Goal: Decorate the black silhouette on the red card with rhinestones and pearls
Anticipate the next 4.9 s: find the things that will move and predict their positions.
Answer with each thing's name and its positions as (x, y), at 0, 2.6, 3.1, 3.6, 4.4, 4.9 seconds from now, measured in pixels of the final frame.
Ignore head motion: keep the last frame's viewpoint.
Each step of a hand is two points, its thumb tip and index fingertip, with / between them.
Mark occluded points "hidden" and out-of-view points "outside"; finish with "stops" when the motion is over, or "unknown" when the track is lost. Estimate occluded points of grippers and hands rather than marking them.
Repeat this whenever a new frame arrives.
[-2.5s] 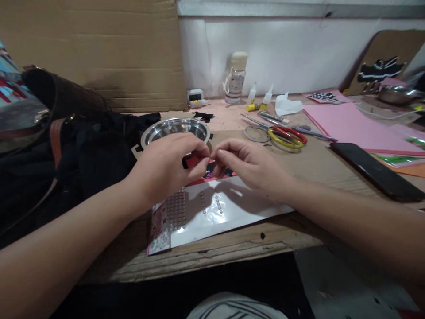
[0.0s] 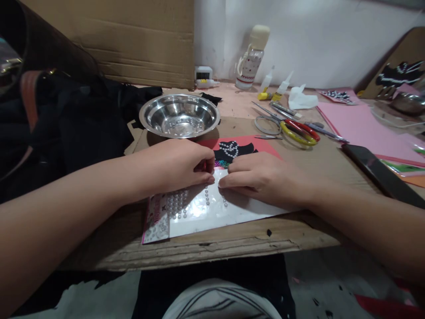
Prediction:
steel bowl: (179, 117) (178, 109) (177, 109) (185, 107) stops
left hand: (207, 175)/(205, 178) (193, 138)/(202, 132) (192, 134)/(190, 132) (190, 126)/(192, 130) (184, 123)/(190, 128) (189, 119)/(194, 115)

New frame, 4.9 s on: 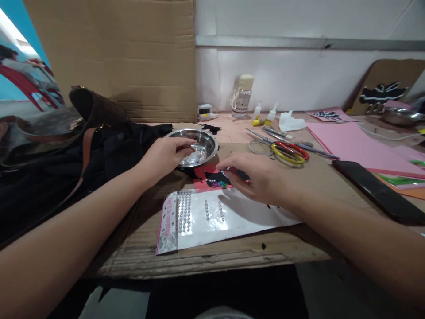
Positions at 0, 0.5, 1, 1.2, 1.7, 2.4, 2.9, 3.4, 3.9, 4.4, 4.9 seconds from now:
left hand: (192, 150)/(197, 145) (205, 151)/(209, 140) (223, 170)/(224, 143) (225, 169)/(225, 143) (214, 164)/(219, 146) (189, 140)/(191, 143) (225, 163)/(228, 165) (230, 166)/(229, 169) (231, 161)/(231, 165) stops
right hand: (228, 173)/(219, 173) (226, 168)/(218, 164) (228, 165)/(223, 164) (228, 165)/(223, 164) (226, 165)/(223, 166) (229, 161)/(226, 162) (228, 163)/(230, 165) (228, 163)/(231, 166) (231, 163)/(232, 156) stops

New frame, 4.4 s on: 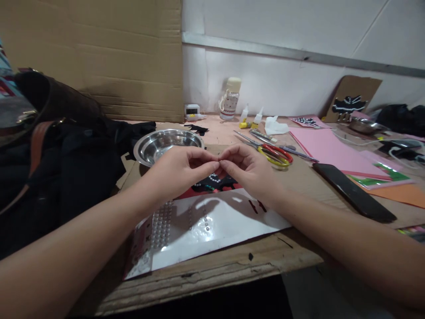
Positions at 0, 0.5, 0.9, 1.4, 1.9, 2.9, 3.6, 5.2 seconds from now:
left hand: (218, 166)/(222, 169) (217, 166)/(219, 168) (220, 166)/(220, 171) (219, 166)/(223, 170) (217, 166)/(220, 171) (219, 167)/(221, 173) (223, 167)/(223, 171) (215, 159)/(209, 165)

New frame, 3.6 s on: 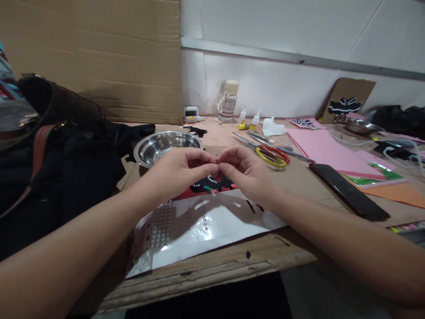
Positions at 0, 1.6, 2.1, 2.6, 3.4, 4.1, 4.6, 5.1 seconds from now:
tiny rhinestone: (218, 165) (210, 159) (213, 156) (212, 155) (213, 161) (216, 159) (213, 161) (212, 163)
left hand: (221, 168)/(221, 172) (213, 160)/(208, 166) (214, 158)/(209, 164) (214, 160)/(210, 165) (214, 164)/(211, 170) (218, 163)/(217, 167) (216, 166)/(212, 170) (214, 168)/(210, 168)

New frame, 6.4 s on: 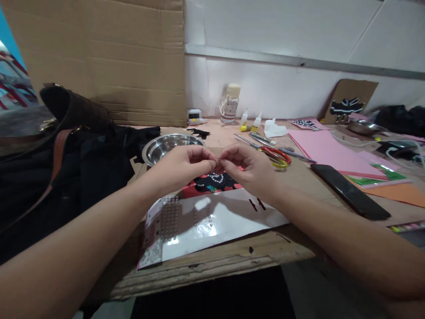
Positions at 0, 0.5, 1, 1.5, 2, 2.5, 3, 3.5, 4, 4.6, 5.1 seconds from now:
steel bowl: (173, 149) (173, 149) (173, 149) (173, 149) (173, 149) (173, 149) (173, 149) (173, 149) (173, 149) (168, 151) (166, 153)
tiny rhinestone: (218, 161) (216, 187) (205, 199) (205, 204) (204, 204) (204, 207) (204, 206) hidden hidden hidden hidden
left hand: (218, 163)/(217, 167) (205, 184)/(209, 185) (198, 197)/(196, 197) (197, 197)/(197, 197) (197, 198)/(197, 197) (197, 198)/(197, 197) (196, 198)/(196, 197) (195, 175)/(189, 176) (182, 166)/(175, 169) (183, 164)/(187, 162) (183, 160)/(192, 157)
right hand: (220, 163)/(219, 162) (218, 187)/(216, 190) (210, 201)/(209, 204) (212, 204)/(210, 209) (213, 205)/(206, 209) (212, 206)/(205, 211) (211, 206)/(206, 211) (214, 195)/(204, 190) (212, 195)/(204, 191) (212, 195)/(204, 192) (211, 197)/(204, 195)

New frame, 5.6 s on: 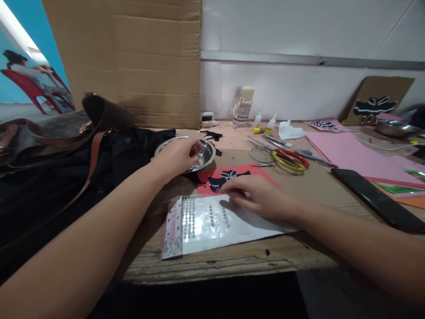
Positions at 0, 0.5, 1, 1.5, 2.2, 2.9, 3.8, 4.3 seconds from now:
left hand: (196, 156)/(200, 152) (217, 155)/(217, 148) (232, 166)/(233, 156) (239, 165)/(240, 161) (242, 169)/(239, 156) (246, 171)/(247, 162) (225, 178)/(229, 177) (221, 187)/(220, 195)
right hand: (228, 196)/(221, 194) (233, 179)/(229, 176) (239, 169)/(236, 166) (242, 162)/(239, 161) (236, 171)/(235, 170) (245, 161)/(239, 160) (249, 163)/(251, 174) (235, 167)/(227, 177)

